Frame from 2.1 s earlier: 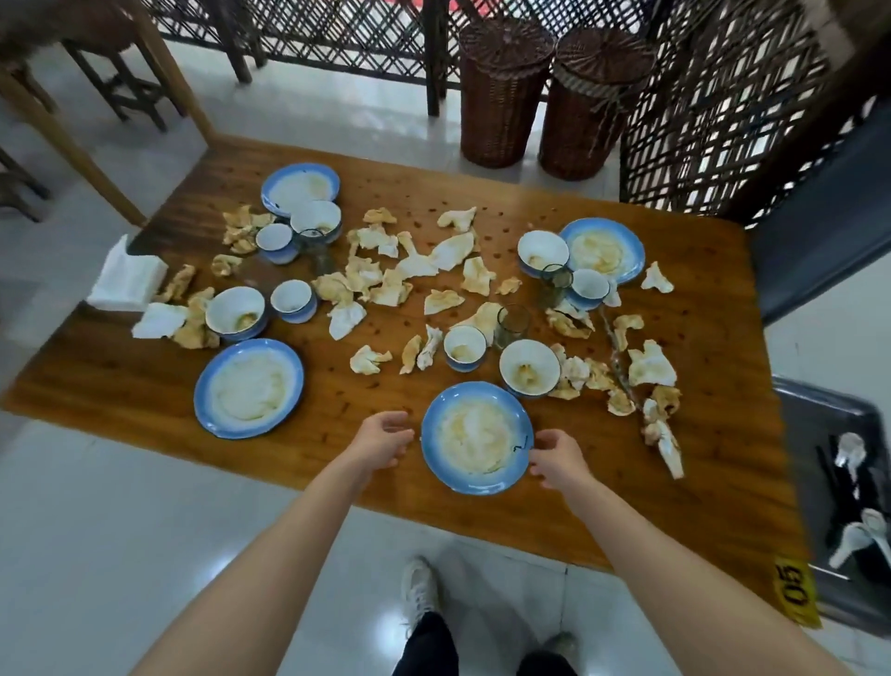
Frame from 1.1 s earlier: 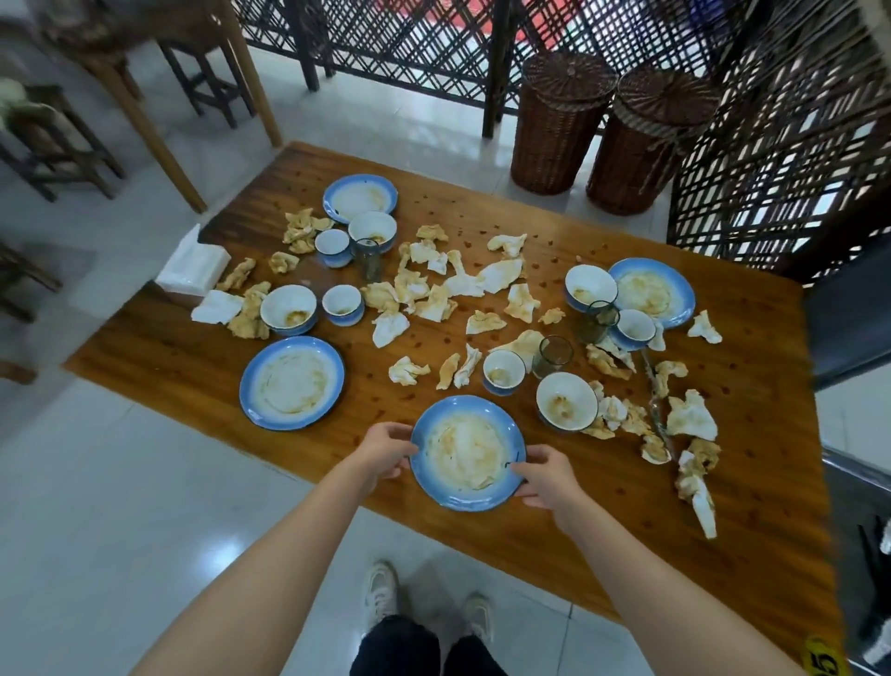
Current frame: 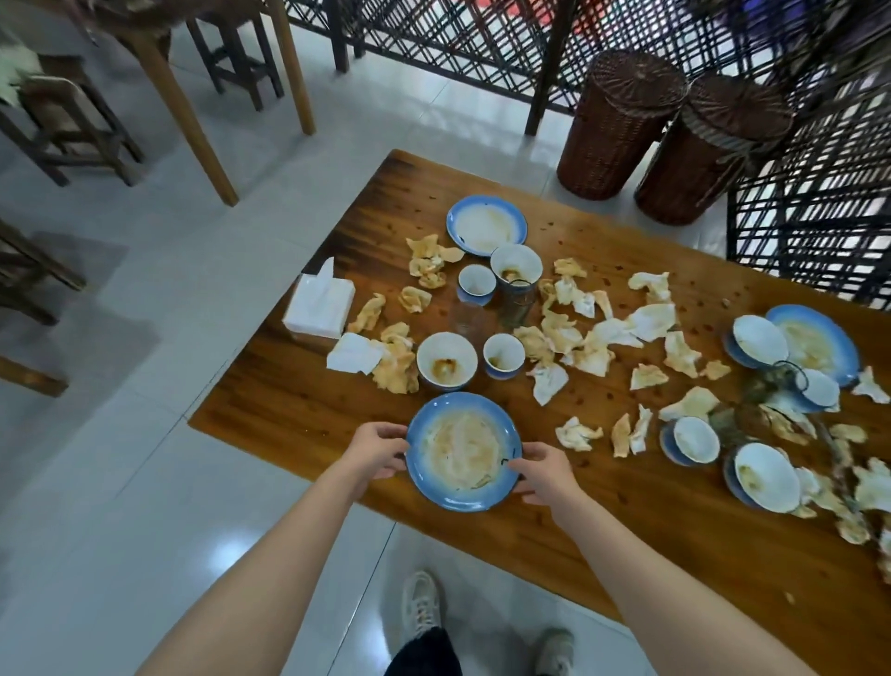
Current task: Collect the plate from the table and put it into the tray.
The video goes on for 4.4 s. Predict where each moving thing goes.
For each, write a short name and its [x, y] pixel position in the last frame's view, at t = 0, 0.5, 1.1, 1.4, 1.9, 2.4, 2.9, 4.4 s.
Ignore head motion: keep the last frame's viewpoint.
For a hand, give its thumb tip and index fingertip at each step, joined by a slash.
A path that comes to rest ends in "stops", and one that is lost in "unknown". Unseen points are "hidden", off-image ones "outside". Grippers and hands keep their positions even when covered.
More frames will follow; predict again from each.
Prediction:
blue-rimmed plate: [464, 452] [460, 452] [548, 490] [703, 601] outside outside outside outside
left hand: [409, 444]/[407, 432] [424, 450]/[415, 418] [508, 488]/[500, 444] [652, 588]/[637, 526] outside outside outside outside
right hand: [507, 458]/[517, 447] [504, 472]/[515, 441] [595, 524]/[609, 490] [768, 670]/[781, 623] outside outside outside outside

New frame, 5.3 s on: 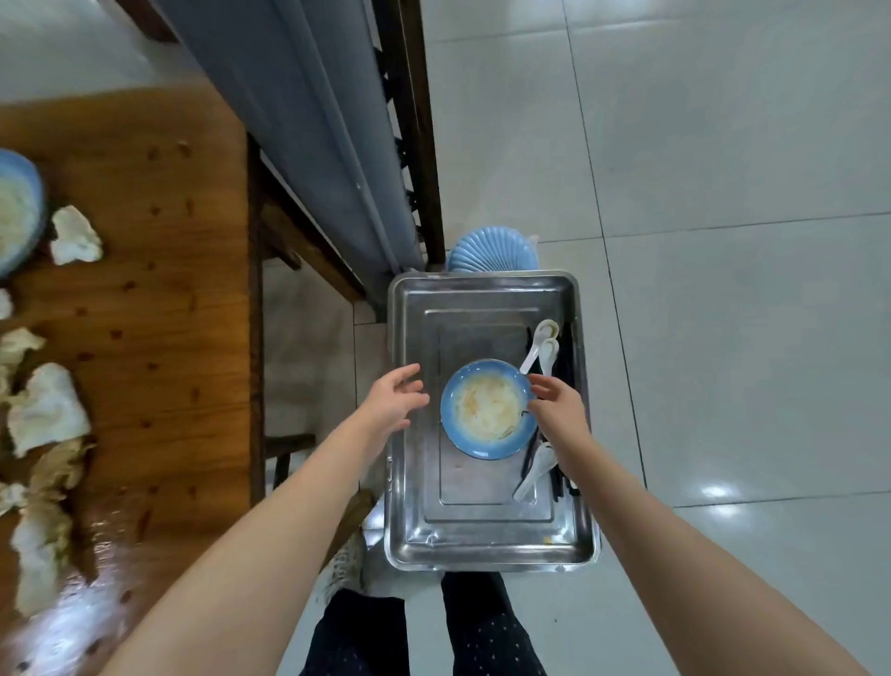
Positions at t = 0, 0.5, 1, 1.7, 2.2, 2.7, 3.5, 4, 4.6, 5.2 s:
blue-rimmed plate: [8, 212] [8, 212] [8, 212] [8, 212] [8, 212] [8, 212] [8, 220] outside outside outside
left hand: [428, 402]/[417, 368] [264, 410]/[262, 363] outside outside outside outside outside outside outside outside
right hand: [532, 411]/[528, 378] [444, 378]/[440, 345] [65, 549]/[106, 478] outside outside outside [19, 255]/[57, 232] outside outside outside

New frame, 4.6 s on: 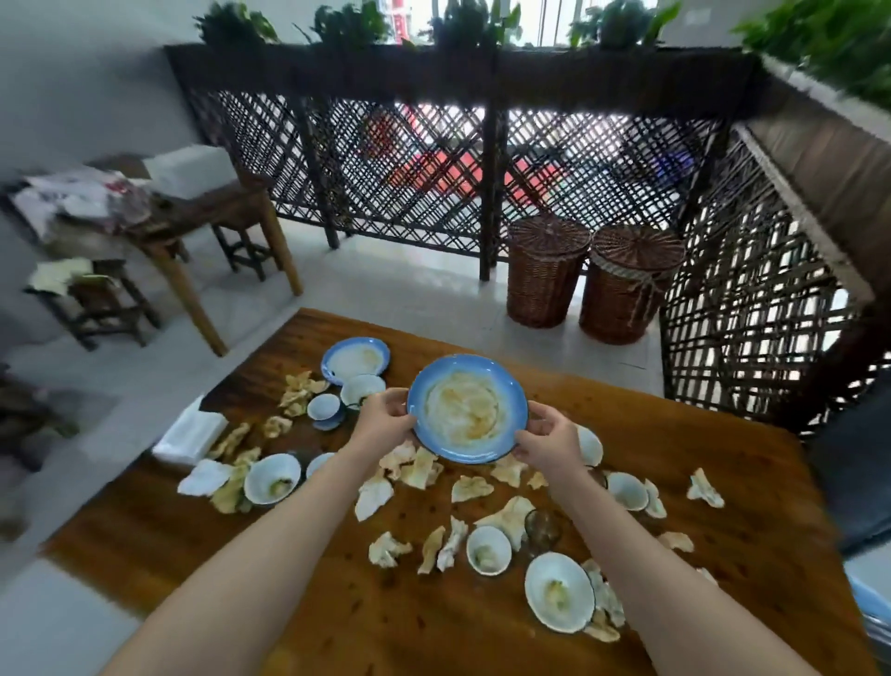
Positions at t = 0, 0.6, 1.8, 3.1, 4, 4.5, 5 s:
blue-rimmed plate: [466, 408] [313, 390] [323, 324] [352, 354] [399, 398] [528, 650] outside
left hand: [418, 419]/[411, 394] [271, 396]/[273, 376] [297, 332]/[302, 320] [326, 358]/[331, 346] [374, 392]/[386, 368] [484, 599]/[508, 561] outside
right hand: [503, 431]/[521, 404] [346, 419]/[373, 392] [345, 343]/[364, 327] [383, 369]/[391, 360] [415, 432]/[454, 415] outside outside

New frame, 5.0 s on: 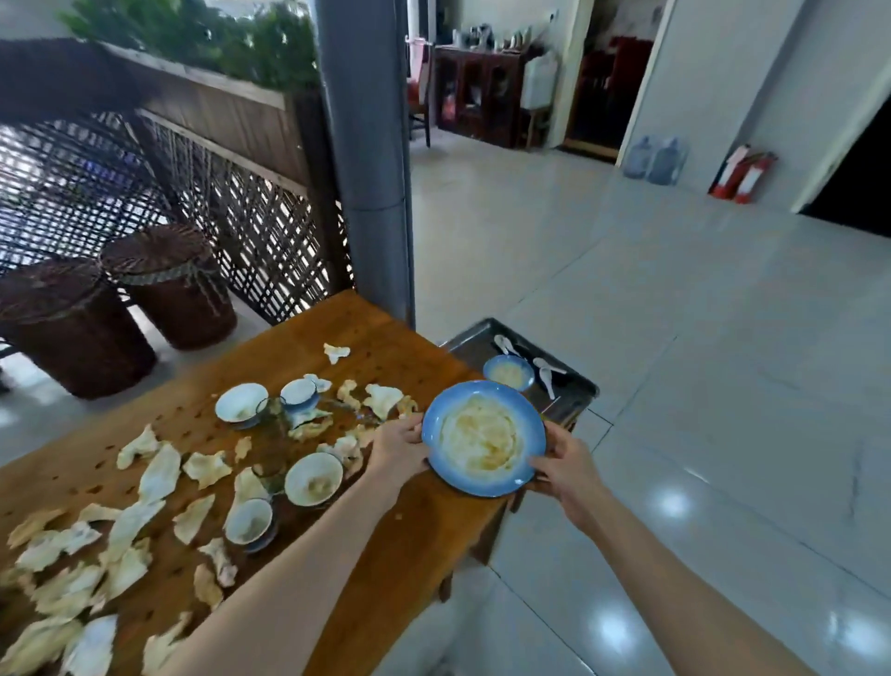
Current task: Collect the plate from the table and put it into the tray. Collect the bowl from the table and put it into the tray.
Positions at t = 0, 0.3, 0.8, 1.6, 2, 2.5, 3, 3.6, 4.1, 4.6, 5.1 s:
blue-rimmed plate: [483, 438] [506, 387] [501, 350] [516, 366] [512, 381] [512, 386] [509, 372] stops
left hand: [436, 448]/[432, 422] [467, 379]/[457, 362] [472, 331]/[463, 320] [500, 359]/[489, 353] [502, 372]/[491, 367] [503, 379]/[488, 374] [504, 366]/[485, 364] [473, 343]/[451, 336] [388, 405]/[365, 390] [318, 498]/[280, 495] [330, 494]/[284, 499]
right hand: [523, 461]/[526, 422] [538, 400]/[542, 370] [529, 351]/[538, 329] [542, 348]/[536, 336] [534, 361]/[526, 351] [531, 368]/[524, 360] [532, 356]/[527, 347] [511, 339]/[500, 327] [439, 374]/[428, 357] [375, 450]/[355, 434] [347, 478]/[324, 458]

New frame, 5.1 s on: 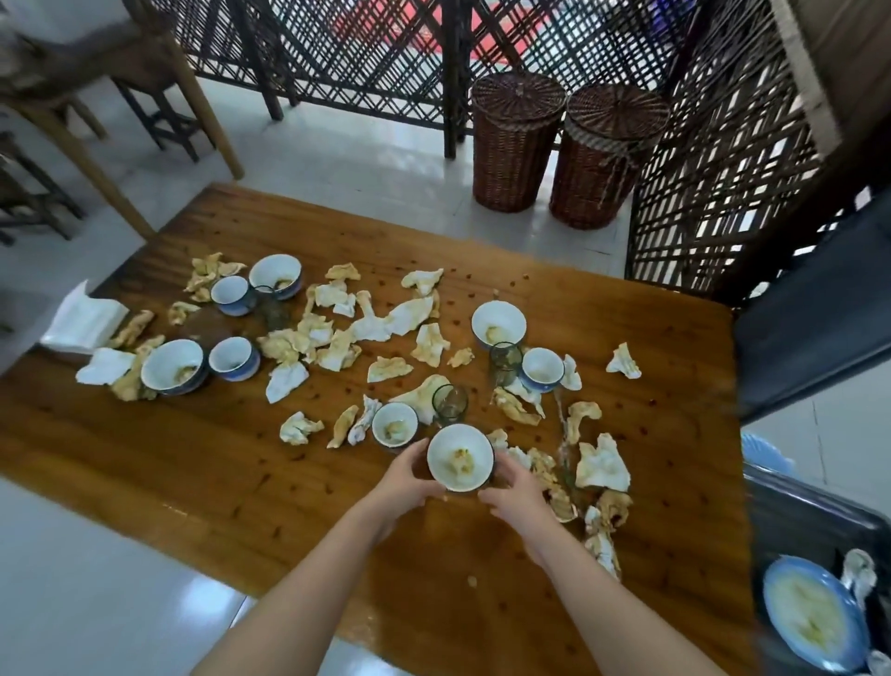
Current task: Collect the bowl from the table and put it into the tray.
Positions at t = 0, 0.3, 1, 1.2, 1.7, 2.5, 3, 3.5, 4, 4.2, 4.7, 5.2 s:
white and blue bowl: [459, 459] [464, 458] [498, 306] [501, 302] [502, 320] [521, 288] [639, 372] outside outside outside outside [854, 537]
white and blue bowl: [498, 325] [498, 325] [498, 325] [498, 325] [498, 325] [562, 358] [626, 391] outside hidden hidden hidden hidden
left hand: [448, 489]/[429, 438] [451, 491]/[434, 439] [476, 326]/[473, 286] [483, 321]/[479, 288] [481, 323]/[479, 300] [509, 292]/[502, 275] [621, 370]/[623, 335] outside outside outside outside [836, 546]/[830, 511]
right hand: [478, 493]/[489, 447] [480, 486]/[490, 444] [507, 333]/[524, 302] [511, 321]/[522, 298] [517, 335]/[525, 322] [530, 292]/[547, 275] [644, 395]/[672, 371] outside outside outside outside [879, 564]/[870, 529]

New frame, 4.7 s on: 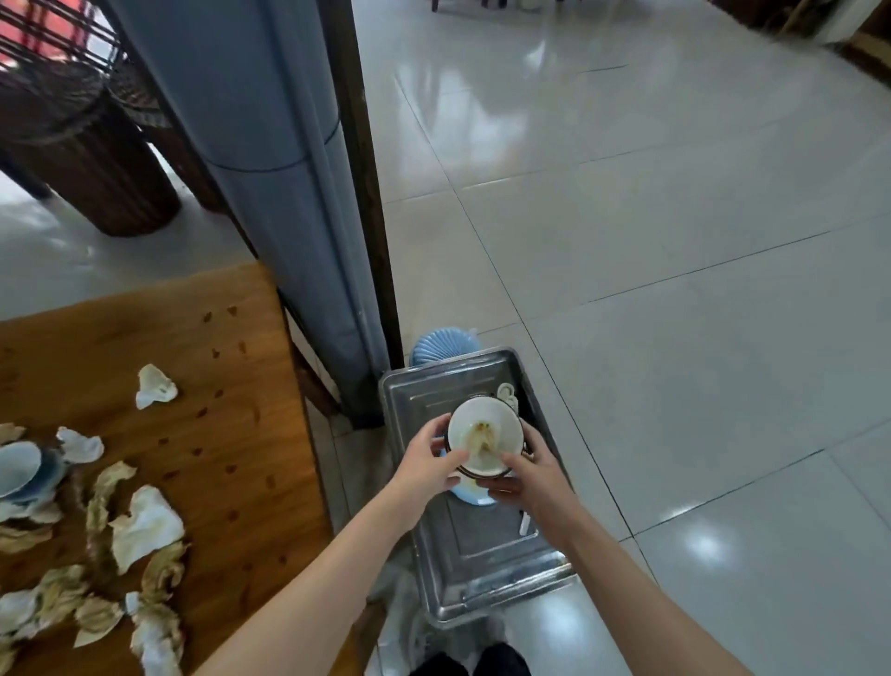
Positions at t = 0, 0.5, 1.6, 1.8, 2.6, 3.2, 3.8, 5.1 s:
white and blue bowl: [484, 436] [445, 402] [438, 400] [438, 400] [438, 400] [438, 400] hidden hidden
left hand: [465, 452]/[457, 419] [435, 419]/[424, 392] [422, 419]/[402, 396] [411, 422]/[390, 400] [133, 653]/[118, 606] outside outside outside
right hand: [494, 456]/[503, 420] [461, 414]/[456, 386] [462, 414]/[463, 392] [470, 406]/[463, 386] [262, 556]/[252, 512] outside outside outside

